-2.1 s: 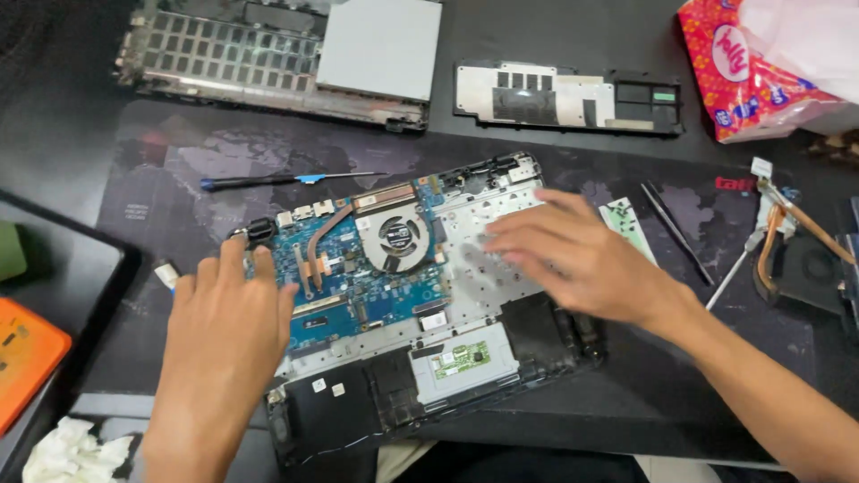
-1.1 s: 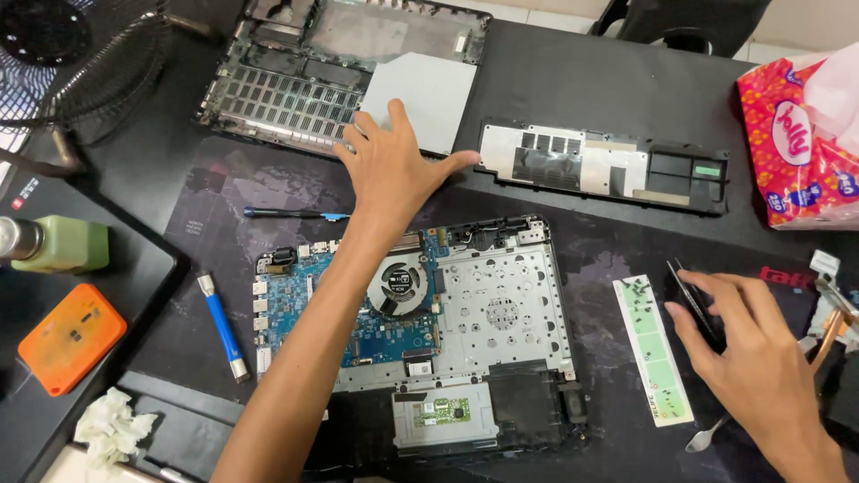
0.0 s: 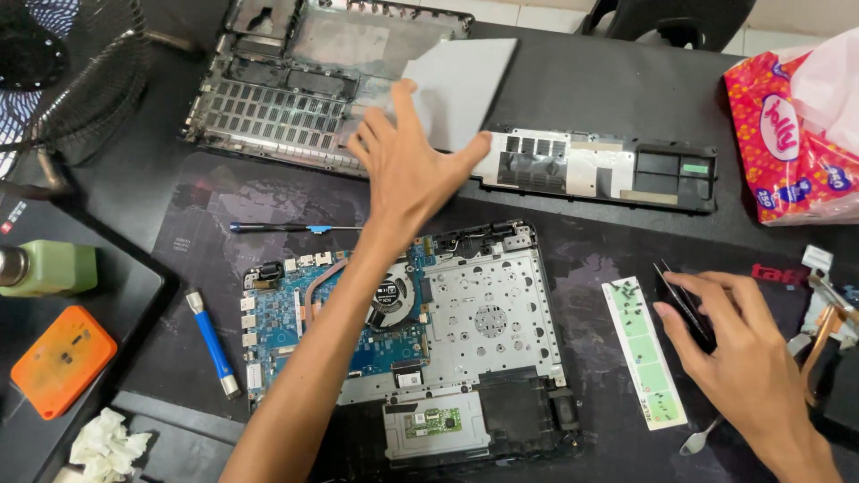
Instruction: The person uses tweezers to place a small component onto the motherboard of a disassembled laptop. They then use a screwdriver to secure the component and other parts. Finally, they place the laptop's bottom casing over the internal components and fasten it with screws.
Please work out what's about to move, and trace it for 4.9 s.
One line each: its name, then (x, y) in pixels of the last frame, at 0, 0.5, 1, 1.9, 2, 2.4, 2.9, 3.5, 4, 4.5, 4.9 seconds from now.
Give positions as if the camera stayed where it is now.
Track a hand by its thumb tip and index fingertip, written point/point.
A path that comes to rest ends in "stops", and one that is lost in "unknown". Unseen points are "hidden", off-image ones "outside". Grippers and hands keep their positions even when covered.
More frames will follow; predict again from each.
silver optical drive: (456, 91) (591, 151) (597, 142) stops
left hand: (487, 144)/(408, 84) (606, 217)/(565, 137) (443, 185)/(442, 149) (334, 187)/(339, 172) (332, 188)/(336, 175) (327, 194)/(335, 174) (326, 197)/(336, 177) (322, 196)/(333, 176) (347, 194)/(347, 166) (607, 372)/(617, 356) (621, 375)/(624, 375)
right hand: (662, 312)/(674, 276) (669, 300)/(683, 270) (659, 307)/(668, 280) (647, 355)/(645, 332) (648, 355)/(643, 333) (663, 350)/(646, 320) (665, 353)/(647, 330) (682, 354)/(658, 331) (639, 340)/(642, 322) (666, 376)/(657, 370) (646, 373)/(658, 362)

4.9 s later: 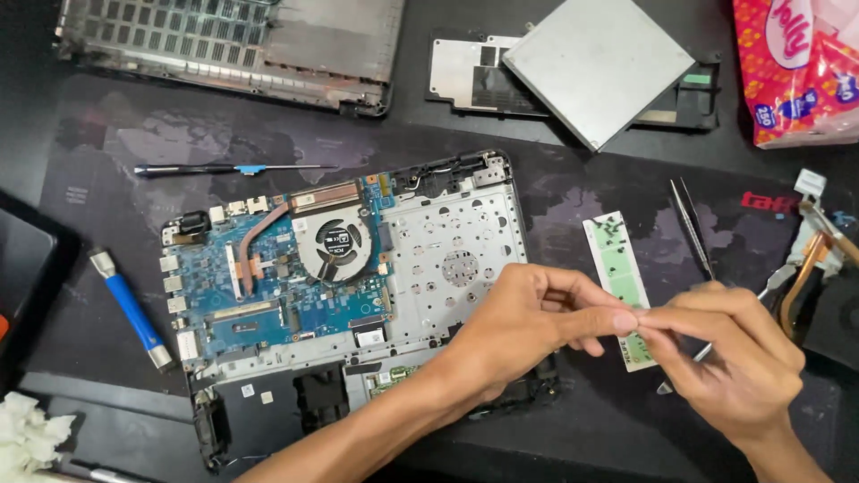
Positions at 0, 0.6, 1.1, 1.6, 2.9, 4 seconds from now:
black and blue screwdriver: (232, 168) (232, 168) (232, 168) (232, 168) (108, 186) (3, 344)
left hand: (622, 321)/(623, 320) (587, 344)/(592, 336) (560, 320)/(567, 323) (568, 329)/(570, 335) (218, 293)/(232, 277) (217, 280)/(235, 279)
right hand: (641, 318)/(656, 306) (696, 268)/(712, 264) (779, 207)/(777, 188) outside (203, 178)/(172, 150) (282, 262)/(252, 223)

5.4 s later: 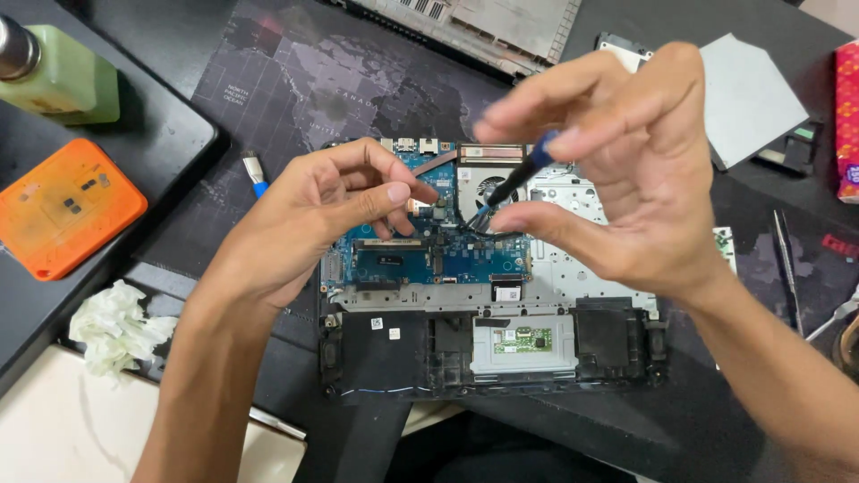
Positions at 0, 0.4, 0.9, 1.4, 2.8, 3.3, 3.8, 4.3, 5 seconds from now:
black and blue screwdriver: (513, 182) (504, 192) (504, 190) (626, 132) (651, 155) (533, 197) (525, 212) (511, 197) (511, 205)
left hand: (410, 190)/(410, 191) (411, 195)/(414, 198) (413, 196)/(416, 198) (415, 198)/(417, 201) (462, 237)/(451, 230) (437, 213)/(444, 211) (434, 214)/(439, 212) (440, 217)/(445, 216) (452, 231)/(453, 234)
right hand: (517, 201)/(573, 125) (521, 194)/(577, 134) (517, 209)/(582, 140) (694, 115)/(790, 30) (758, 119)/(760, 91) (571, 191)/(634, 145) (518, 238)/(602, 169) (541, 204)/(603, 144) (535, 220)/(575, 154)

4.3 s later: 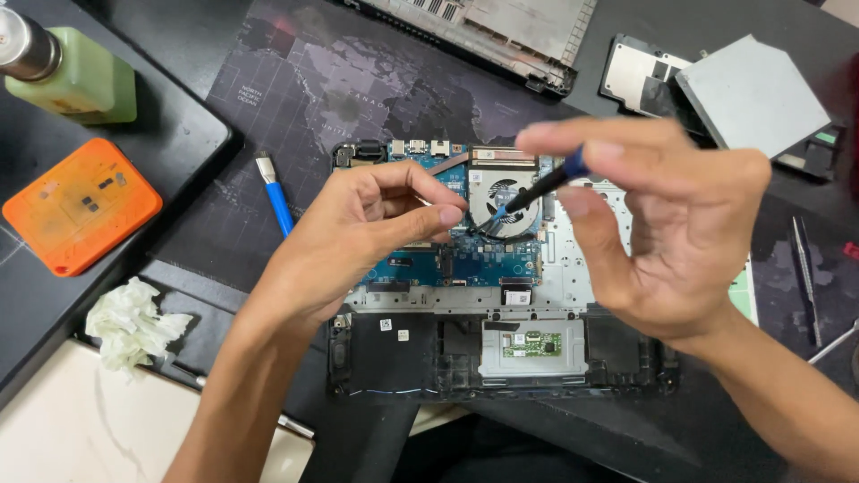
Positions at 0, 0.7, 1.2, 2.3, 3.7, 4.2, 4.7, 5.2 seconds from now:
black and blue screwdriver: (529, 196) (529, 203) (541, 185) (612, 132) (737, 117) (740, 156) (748, 251) (637, 281)
left hand: (453, 216)/(457, 215) (464, 231)/(464, 233) (468, 235)/(471, 233) (473, 242)/(475, 239) (485, 231)/(480, 221) (516, 257)/(504, 248) (504, 239)/(496, 228) (515, 255)/(513, 241)
right hand: (556, 204)/(621, 143) (552, 219)/(594, 154) (561, 208)/(626, 135) (639, 128)/(765, 63) (837, 95)/(855, 72) outside outside (658, 295)/(638, 257)

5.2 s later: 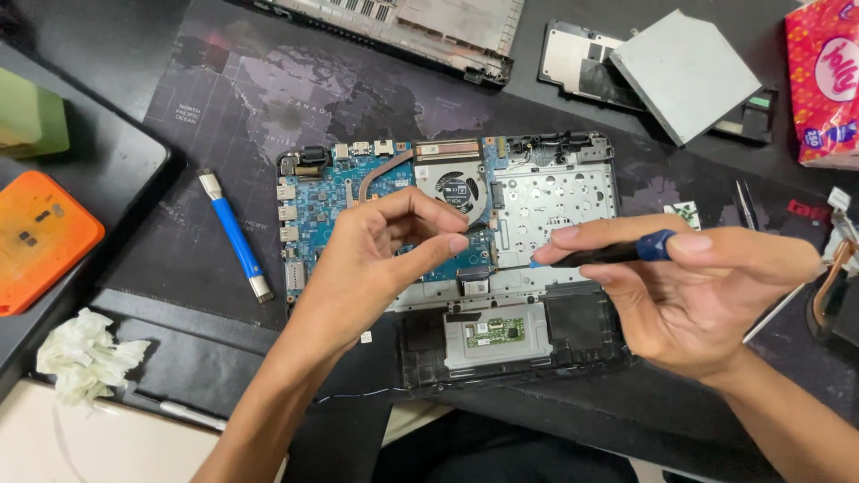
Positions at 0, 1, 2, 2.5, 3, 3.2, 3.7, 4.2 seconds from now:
black and blue screwdriver: (580, 258) (567, 274) (578, 280) (677, 246) (657, 241) (659, 238) (663, 220) (576, 104)
left hand: (460, 244)/(458, 231) (466, 256)/(465, 244) (479, 272)/(476, 257) (480, 266)/(480, 254) (485, 265)/(484, 259) (485, 265)/(484, 258) (500, 267)/(491, 223) (500, 274)/(487, 200)
right hand: (601, 269)/(578, 235) (598, 287)/(649, 254) (607, 287)/(624, 272) (718, 232)/(747, 208) (704, 231)/outside (720, 231)/outside (713, 210)/outside (609, 101)/(677, 28)

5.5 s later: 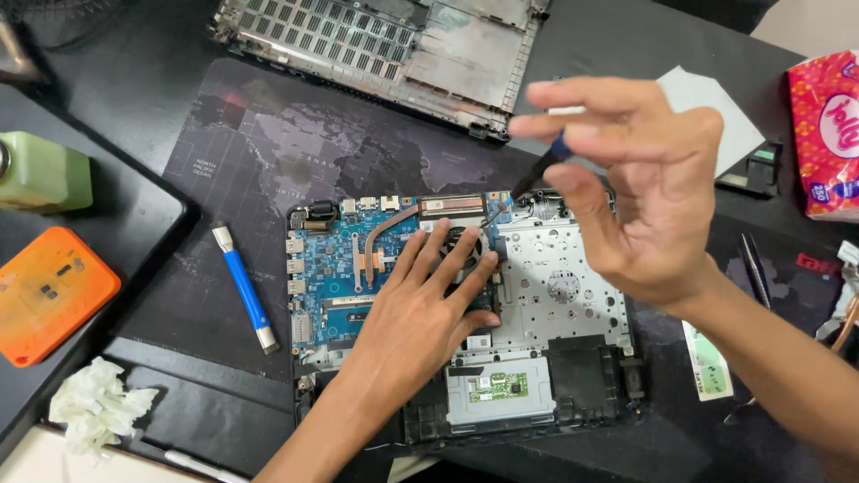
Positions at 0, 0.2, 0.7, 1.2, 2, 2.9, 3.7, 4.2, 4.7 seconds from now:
black and blue screwdriver: (530, 180) (530, 186) (536, 187) (523, 192) (678, 295) (651, 321) (651, 321) hidden hidden
black laptop bottom casing: (383, 51) (383, 51) (383, 51) (383, 51) (383, 51) (400, 28) (580, 2) (502, 210) (459, 287)
left hand: (494, 320)/(490, 255) (495, 321)/(491, 254) (495, 320)/(491, 255) (496, 319)/(493, 254) (503, 319)/(498, 253) (376, 263)/(368, 210) (298, 229)/(283, 175) (304, 218)/(298, 209) (324, 270)/(281, 278)
right hand: (550, 177)/(605, 126) (562, 181)/(605, 124) (562, 192)/(617, 140) (545, 206)/(573, 159) (661, 253)/(684, 214) (505, 159)/(513, 141) outside (799, 56)/(743, 41) (654, 167)/(630, 147)

